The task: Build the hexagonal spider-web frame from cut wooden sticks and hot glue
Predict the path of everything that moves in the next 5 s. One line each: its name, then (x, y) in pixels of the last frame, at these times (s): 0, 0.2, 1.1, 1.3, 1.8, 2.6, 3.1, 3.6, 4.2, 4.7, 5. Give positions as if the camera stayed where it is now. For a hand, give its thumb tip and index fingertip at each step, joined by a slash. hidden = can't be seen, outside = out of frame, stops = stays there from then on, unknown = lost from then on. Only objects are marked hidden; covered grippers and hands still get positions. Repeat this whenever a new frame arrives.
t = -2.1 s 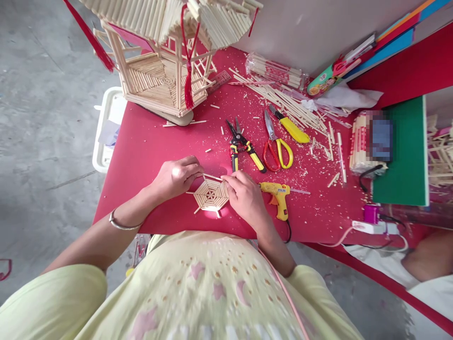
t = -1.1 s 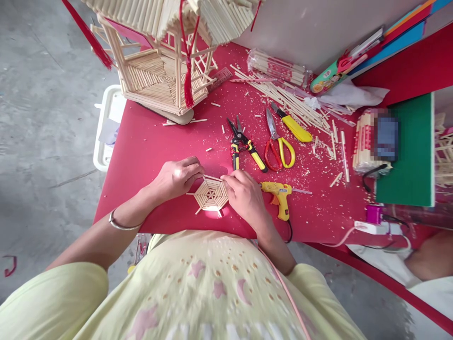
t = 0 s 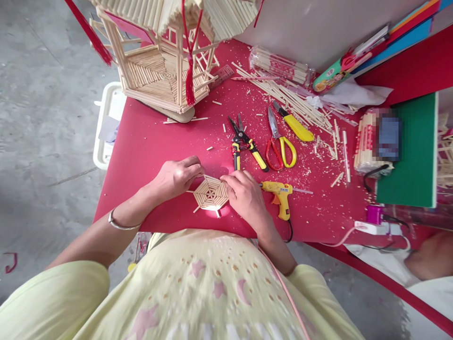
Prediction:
thin wooden stick: (212, 178) (212, 177) (211, 178) (212, 178) (211, 179) (217, 178) (225, 164) (217, 154) stops
red and yellow scissors: (278, 141) (278, 141) (278, 141) (278, 141) (278, 141) (278, 141) (278, 141) (276, 136) (263, 170) (236, 173) (235, 173)
left hand: (196, 172)/(202, 175) (197, 172)/(201, 173) (197, 173)/(201, 176) (197, 173)/(200, 176) (196, 174)/(200, 177) (209, 175)/(210, 176) (227, 165)/(228, 165) (224, 157)/(220, 154) (221, 156)/(218, 153) (219, 159)/(220, 155) (220, 158)/(217, 157)
right hand: (230, 183)/(219, 178) (229, 183)/(218, 177) (230, 183)/(218, 180) (230, 183)/(218, 180) (230, 184)/(219, 178) (231, 180)/(224, 179) (251, 166)/(251, 156) (277, 154)/(284, 139) (254, 177)/(268, 153) (230, 183)/(236, 160) (228, 181)/(233, 162)

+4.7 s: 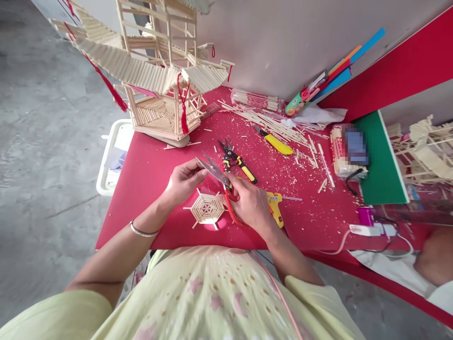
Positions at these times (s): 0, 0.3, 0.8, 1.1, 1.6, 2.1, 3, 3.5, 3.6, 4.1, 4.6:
hexagonal wooden web frame: (207, 209) (207, 209) (207, 209) (207, 209) (207, 209) (207, 209) (207, 209) (207, 209) (207, 209) (202, 219) (200, 220)
thin wooden stick: (206, 170) (207, 170) (208, 169) (208, 185) (207, 186) (206, 187) (207, 191) (207, 192) (207, 192) (206, 200) (202, 200)
red and yellow scissors: (226, 185) (226, 185) (264, 160) (268, 165) stops
yellow hot glue gun: (274, 202) (274, 202) (274, 202) (274, 202) (274, 202) (274, 202) (263, 194) (234, 184) (231, 184) (228, 191) (221, 189)
left hand: (210, 173)/(211, 170) (211, 172)/(210, 172) (210, 173)/(210, 169) (204, 183)/(203, 185) (200, 184)/(200, 188) (194, 182)/(195, 186) (194, 187)/(195, 190) (195, 187)/(195, 192) (195, 187)/(196, 191) (197, 195)/(199, 200) (190, 196)/(196, 200)
right hand: (222, 194)/(226, 174) (221, 192)/(224, 176) (256, 166)/(267, 157) (267, 174)/(267, 164) (215, 188)/(214, 191) (249, 178)/(244, 178) (265, 209)/(266, 204) (238, 193)/(241, 185) (236, 194)/(239, 184) (233, 200)/(236, 191) (227, 199)/(229, 191)

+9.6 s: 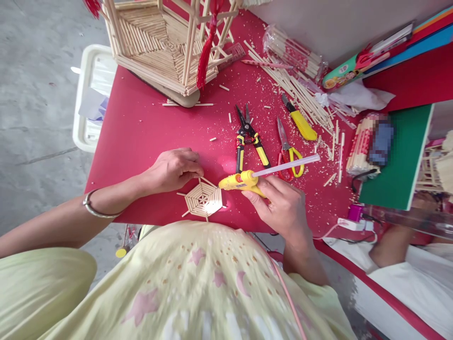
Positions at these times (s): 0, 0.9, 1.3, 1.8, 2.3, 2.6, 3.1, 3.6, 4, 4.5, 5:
thin wooden stick: (209, 182) (210, 184) (211, 184) (211, 184) (211, 184) (211, 184) (210, 180) (225, 153) (222, 133) (232, 130) (250, 125)
yellow hot glue gun: (242, 182) (243, 184) (243, 185) (243, 185) (243, 185) (244, 186) (289, 193) (307, 206) stops
black and yellow cutting pliers: (247, 134) (247, 134) (247, 134) (247, 134) (247, 134) (247, 134) (247, 134) (247, 134) (244, 135) (278, 164) (241, 169)
left hand: (198, 170)/(201, 178) (200, 172)/(203, 180) (200, 174)/(201, 180) (200, 175)/(202, 181) (200, 175)/(202, 181) (200, 175)/(201, 181) (197, 172)/(201, 175) (214, 157)/(209, 156) (220, 147)/(209, 146) (228, 144)/(217, 143) (248, 142)/(234, 141)
right hand: (246, 192)/(250, 184) (247, 194)/(249, 184) (247, 194)/(249, 184) (247, 195)/(249, 184) (247, 195)/(249, 185) (247, 194)/(249, 186) (292, 200)/(285, 201) (244, 167)/(272, 143) (243, 162)/(261, 145) (332, 196)/(268, 171) (244, 204)/(247, 178)

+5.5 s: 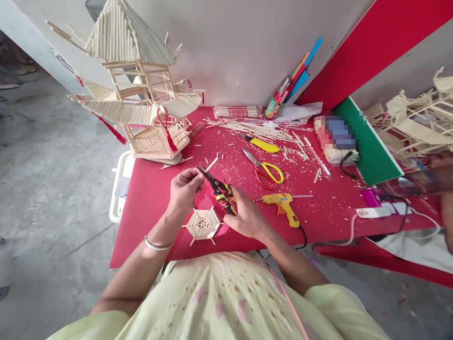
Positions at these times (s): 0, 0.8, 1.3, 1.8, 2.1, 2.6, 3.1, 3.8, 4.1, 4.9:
thin wooden stick: (210, 165) (216, 169) (217, 170) (219, 170) (220, 171) (220, 171) (205, 167) (199, 171) (201, 173) (196, 173)
red and yellow scissors: (263, 169) (263, 169) (263, 169) (263, 169) (263, 169) (263, 169) (263, 169) (263, 169) (259, 165) (216, 180)
black and yellow cutting pliers: (221, 192) (223, 193) (223, 192) (226, 192) (227, 192) (232, 195) (237, 177) (222, 167) (214, 160) (214, 160)
left hand: (207, 174)/(203, 175) (209, 179)/(211, 181) (208, 179)/(211, 182) (211, 178)/(208, 189) (212, 178)/(208, 187) (213, 178)/(212, 179) (211, 169)/(207, 157) (203, 170)/(201, 169) (204, 170)/(203, 171) (201, 171)/(198, 170)
right hand: (228, 214)/(224, 191) (221, 214)/(226, 188) (222, 215)/(225, 191) (228, 215)/(227, 193) (227, 216)/(227, 193) (230, 220)/(226, 206) (246, 206)/(222, 194) (218, 183)/(232, 166) (259, 174)/(262, 162) (206, 191)/(214, 167)

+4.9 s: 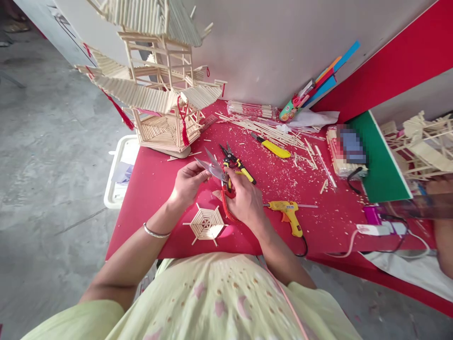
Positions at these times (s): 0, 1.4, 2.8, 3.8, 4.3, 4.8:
thin wooden stick: (208, 172) (215, 172) (211, 171) (212, 170) (213, 197) (212, 208)
red and yellow scissors: (224, 180) (237, 173) (226, 186) (226, 184) (255, 162) (257, 166)
left hand: (215, 171)/(210, 168) (217, 171)/(212, 171) (216, 175)/(212, 173) (216, 173)/(212, 169) (211, 199)/(211, 198) (204, 206)/(209, 209)
right hand: (216, 192)/(225, 167) (223, 176)/(225, 167) (216, 194)/(225, 178) (218, 185)/(225, 179) (252, 179)/(252, 168) (219, 205)/(214, 205)

